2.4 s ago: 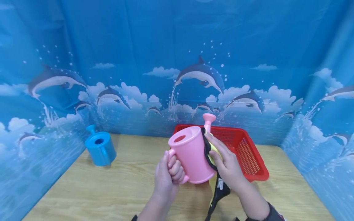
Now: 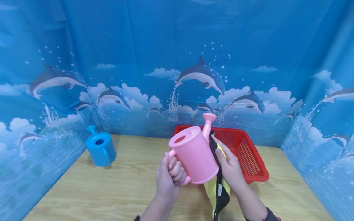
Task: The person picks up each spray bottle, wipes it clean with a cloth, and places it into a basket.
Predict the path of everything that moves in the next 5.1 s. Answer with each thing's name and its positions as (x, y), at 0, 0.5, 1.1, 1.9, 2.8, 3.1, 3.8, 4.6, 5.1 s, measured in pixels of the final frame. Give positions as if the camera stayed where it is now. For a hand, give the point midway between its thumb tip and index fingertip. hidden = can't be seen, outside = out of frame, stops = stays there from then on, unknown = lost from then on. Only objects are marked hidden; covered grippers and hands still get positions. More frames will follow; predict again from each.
pink watering can: (195, 155) (198, 156) (202, 159) (192, 154) (183, 149) (182, 149) (180, 145) (180, 148) (180, 149)
yellow and black cloth: (218, 186) (223, 187) (227, 186) (225, 185) (231, 177) (236, 174) (240, 172) stops
left hand: (167, 162) (169, 162) (173, 166) (162, 162) (156, 157) (163, 160) (172, 166) (178, 171) (179, 171)
right hand: (213, 142) (220, 141) (223, 134) (211, 147) (239, 145) (246, 144) (252, 142) stops

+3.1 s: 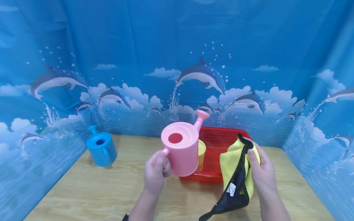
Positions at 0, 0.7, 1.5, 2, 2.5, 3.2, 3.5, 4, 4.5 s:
pink watering can: (182, 149) (180, 146) (180, 149) (180, 150) (184, 155) (192, 161) (186, 161) (179, 161) (167, 160)
yellow and black cloth: (236, 175) (240, 173) (243, 172) (243, 172) (243, 172) (230, 170) (210, 162) (203, 160) (198, 151)
left hand: (163, 160) (172, 167) (177, 171) (179, 171) (183, 176) (193, 181) (194, 182) (193, 182) (189, 181)
right hand: (247, 144) (253, 142) (255, 142) (254, 142) (255, 143) (222, 143) (195, 156) (189, 171) (172, 167)

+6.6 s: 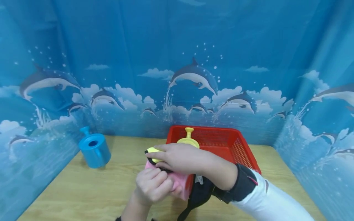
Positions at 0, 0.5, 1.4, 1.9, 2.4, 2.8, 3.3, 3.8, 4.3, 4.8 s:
pink watering can: (170, 175) (160, 168) (175, 179) (175, 179) (173, 177) (172, 177) (175, 179) (173, 178) (176, 178) (175, 180)
yellow and black cloth: (198, 187) (206, 187) (205, 184) (207, 185) (214, 186) (211, 185) (209, 182) (216, 185) (217, 186) (211, 181)
left hand: (172, 184) (168, 183) (174, 191) (172, 191) (172, 191) (172, 192) (171, 193) (168, 192) (172, 195) (171, 199)
right hand: (151, 163) (164, 172) (159, 161) (163, 164) (180, 167) (172, 160) (164, 155) (179, 162) (180, 162) (167, 154)

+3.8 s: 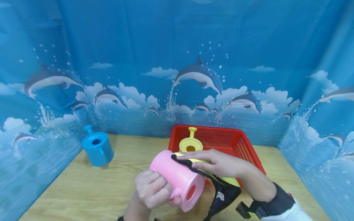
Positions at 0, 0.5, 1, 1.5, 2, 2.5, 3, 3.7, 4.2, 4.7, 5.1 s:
pink watering can: (178, 179) (180, 179) (180, 181) (179, 180) (178, 181) (181, 182) (179, 180) (175, 180) (179, 181) (183, 185) (181, 184)
yellow and black cloth: (221, 186) (222, 187) (216, 182) (220, 184) (226, 191) (224, 186) (220, 184) (231, 196) (237, 197) (236, 191) (237, 193)
left hand: (172, 193) (177, 196) (176, 200) (170, 196) (167, 196) (171, 198) (169, 195) (158, 187) (162, 188) (168, 198) (164, 194)
right hand: (184, 163) (184, 162) (171, 154) (177, 156) (190, 163) (181, 157) (181, 154) (194, 175) (195, 177) (190, 170) (191, 174)

